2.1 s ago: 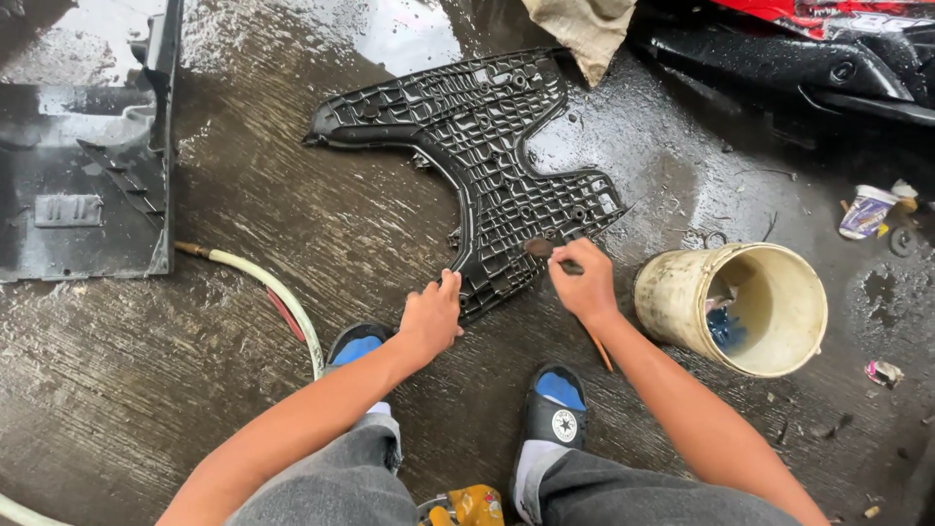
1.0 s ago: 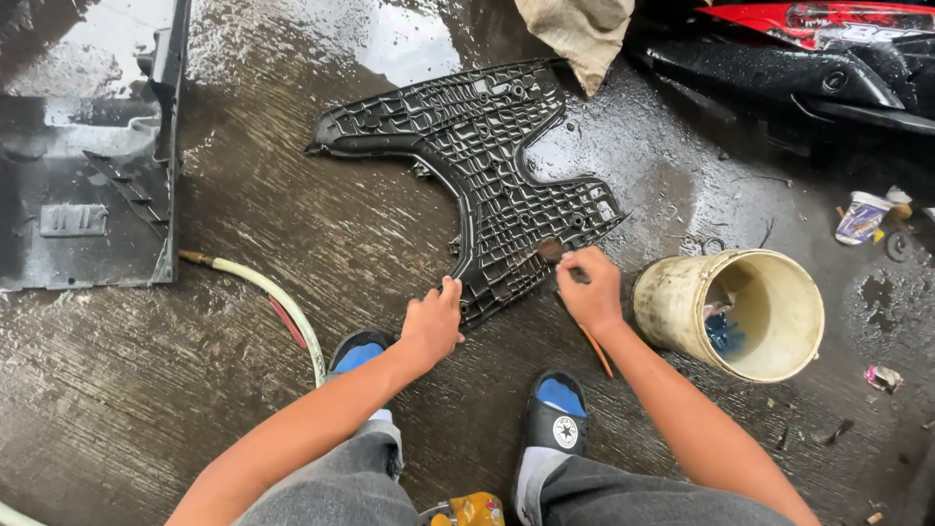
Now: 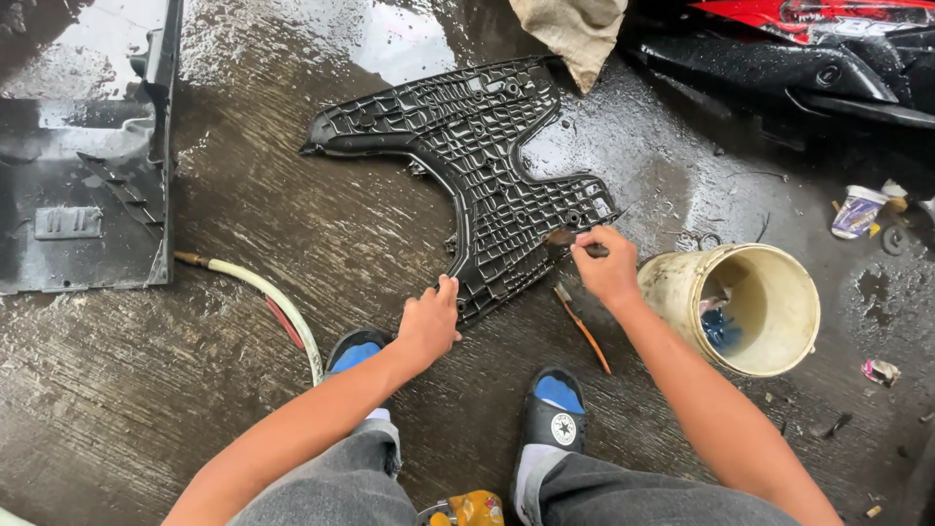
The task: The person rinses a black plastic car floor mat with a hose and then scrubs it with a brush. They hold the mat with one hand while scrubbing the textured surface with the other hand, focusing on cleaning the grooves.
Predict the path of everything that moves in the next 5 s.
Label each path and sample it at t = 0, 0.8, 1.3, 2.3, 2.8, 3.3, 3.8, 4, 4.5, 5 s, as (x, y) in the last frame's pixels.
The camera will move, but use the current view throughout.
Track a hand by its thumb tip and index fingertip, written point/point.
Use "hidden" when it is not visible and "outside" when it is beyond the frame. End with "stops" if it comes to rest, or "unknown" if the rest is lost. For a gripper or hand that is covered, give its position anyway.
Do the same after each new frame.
black ribbed plastic floor mat: (485, 174) (484, 174) (483, 176) (487, 175) (485, 178) (448, 181) stops
dark-handled paintbrush with brown bristles: (579, 243) (566, 248) (556, 288) (583, 277) (597, 271) (558, 295) (559, 280) (536, 286) (527, 277) (538, 267)
left hand: (457, 336)/(450, 282) (458, 336)/(451, 282) (458, 338)/(450, 282) (458, 336)/(452, 281) (450, 340)/(448, 284) (422, 299)/(427, 276) (439, 299)/(456, 286) stops
right hand: (575, 249)/(582, 250) (563, 258)/(567, 254) (556, 296)/(559, 299) (580, 282)/(584, 287) (593, 277)/(600, 279) (554, 303)/(561, 305) (555, 287)/(556, 289) (532, 294)/(534, 297) (524, 287)/(524, 290) (534, 274)/(537, 277)

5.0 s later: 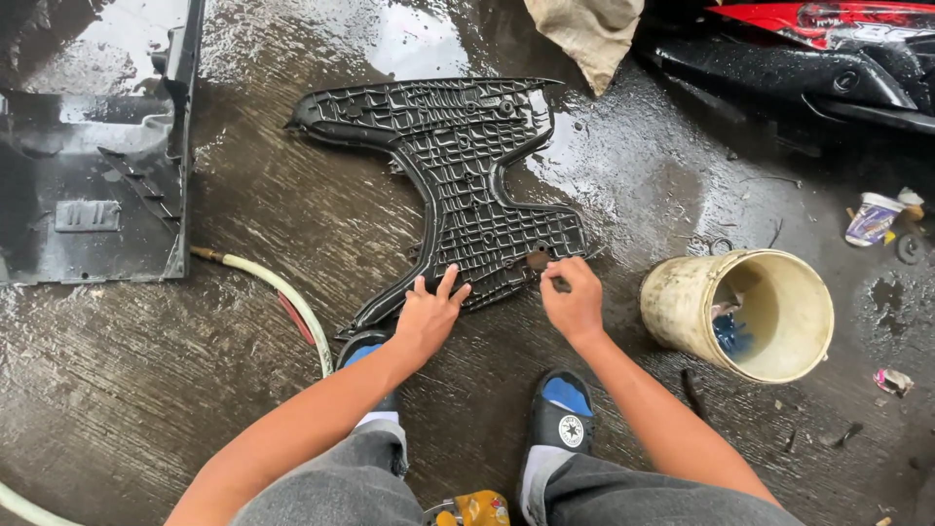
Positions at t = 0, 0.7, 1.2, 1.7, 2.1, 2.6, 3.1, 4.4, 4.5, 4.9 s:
dark-handled paintbrush with brown bristles: (549, 270) (535, 276) (545, 269) (563, 290) (585, 277) (564, 279) (538, 278) (537, 283) (543, 276) (538, 271)
right hand: (545, 278)/(548, 280) (532, 282)/(534, 278) (545, 271)/(543, 272) (559, 297)/(559, 300) (582, 283)/(582, 286) (559, 284)/(561, 289) (531, 284)/(533, 288) (532, 289)/(535, 292) (540, 282)/(541, 286) (534, 275)/(535, 279)

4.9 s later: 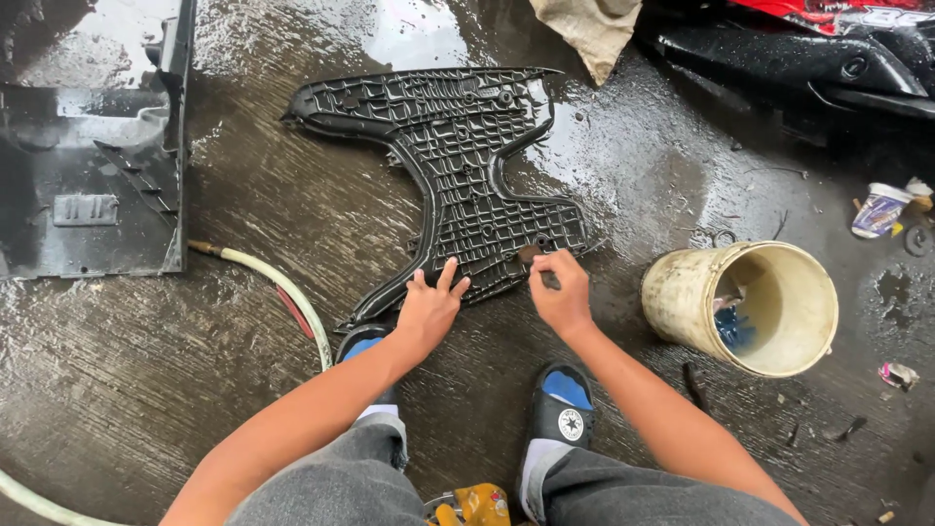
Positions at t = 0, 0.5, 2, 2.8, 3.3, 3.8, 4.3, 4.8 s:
dark-handled paintbrush with brown bristles: (539, 266) (517, 266) (542, 275) (589, 272) (581, 277) (596, 270) stops
right hand: (535, 270)/(536, 274) (513, 272)/(518, 270) (538, 284)/(541, 287) (585, 275)/(586, 278) (575, 284)/(581, 287) (590, 275)/(589, 279) (600, 270)/(603, 274) (594, 272)/(598, 275)

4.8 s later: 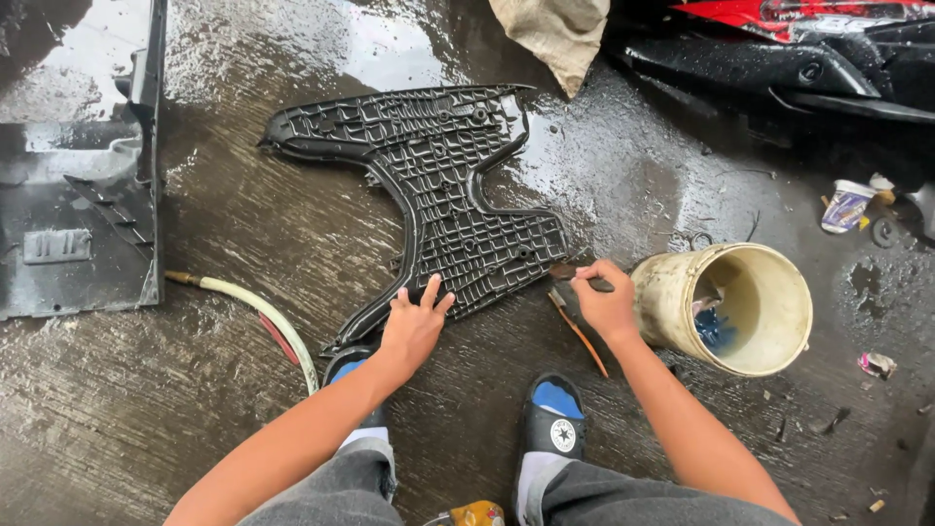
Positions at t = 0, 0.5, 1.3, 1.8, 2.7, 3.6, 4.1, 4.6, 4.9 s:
black ribbed plastic floor mat: (437, 190) (435, 189) (435, 192) (434, 193) (435, 191) (435, 189) (437, 190) (458, 183) (444, 191)
dark-handled paintbrush with brown bristles: (580, 276) (592, 247) (577, 221) (564, 237) (560, 247) (555, 243) (643, 235) (758, 301) (747, 300)
right hand: (575, 280)/(580, 282) (588, 248)/(587, 248) (577, 222)/(578, 224) (562, 241)/(564, 242) (557, 253)/(561, 251) (549, 246)/(553, 247) (634, 235)/(634, 227) (757, 303)/(759, 300) (750, 301)/(752, 298)

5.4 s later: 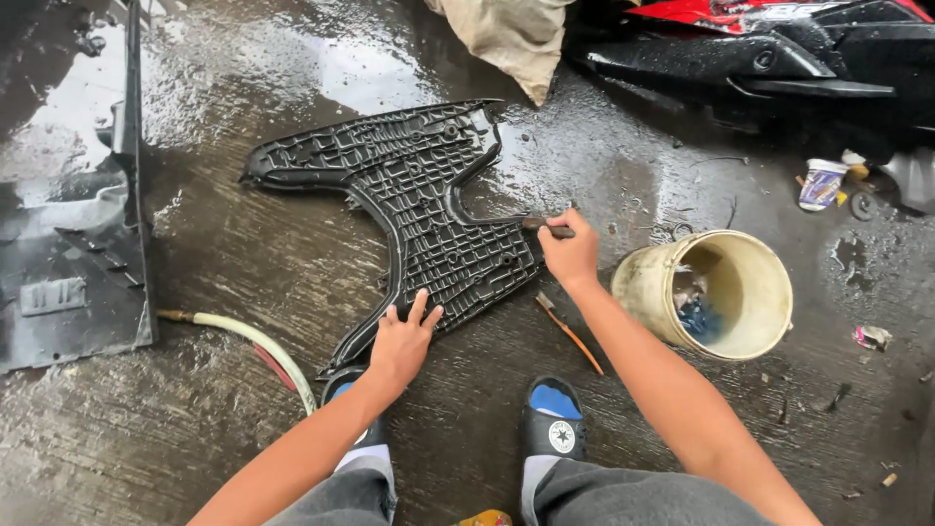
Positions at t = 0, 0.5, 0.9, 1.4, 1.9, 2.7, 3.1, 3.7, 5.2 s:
dark-handled paintbrush with brown bristles: (549, 228) (536, 234) (548, 236) (560, 227) (571, 243) (536, 248) (495, 261) (511, 245) (470, 216)
right hand: (542, 233)/(547, 227) (531, 239)/(535, 236) (544, 238)/(545, 235) (561, 226)/(567, 227) (570, 238)/(574, 238) (534, 249)/(538, 251) (491, 266)/(495, 268) (514, 257)/(506, 250) (473, 223)/(464, 224)

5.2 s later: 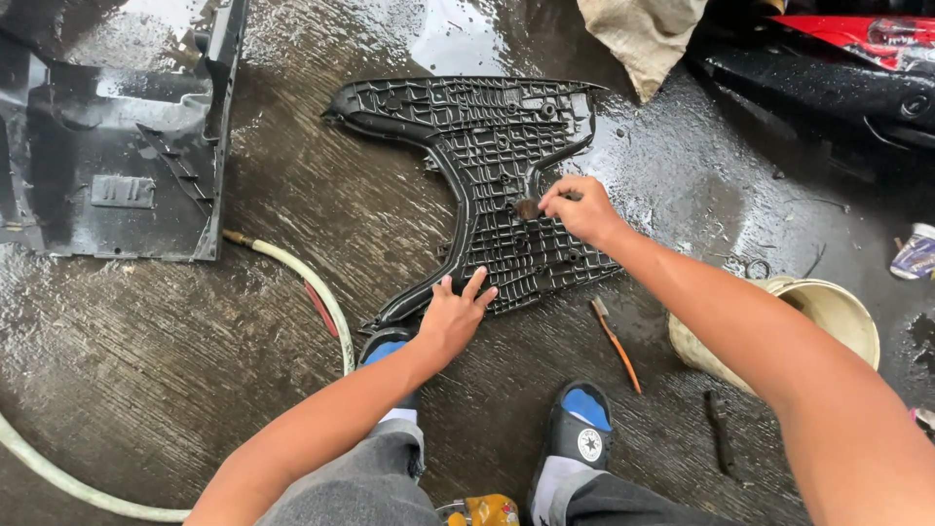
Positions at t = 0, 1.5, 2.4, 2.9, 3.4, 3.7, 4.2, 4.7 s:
dark-handled paintbrush with brown bristles: (548, 203) (558, 253) (567, 292) (557, 287) (535, 268) (556, 260) (547, 253) (535, 249)
right hand: (549, 210)/(540, 210) (561, 261)/(557, 269) (560, 324)/(573, 329) (551, 318)/(555, 323) (529, 293)/(534, 304) (539, 282)/(540, 293) (536, 277)/(536, 285) (530, 276)/(533, 288)

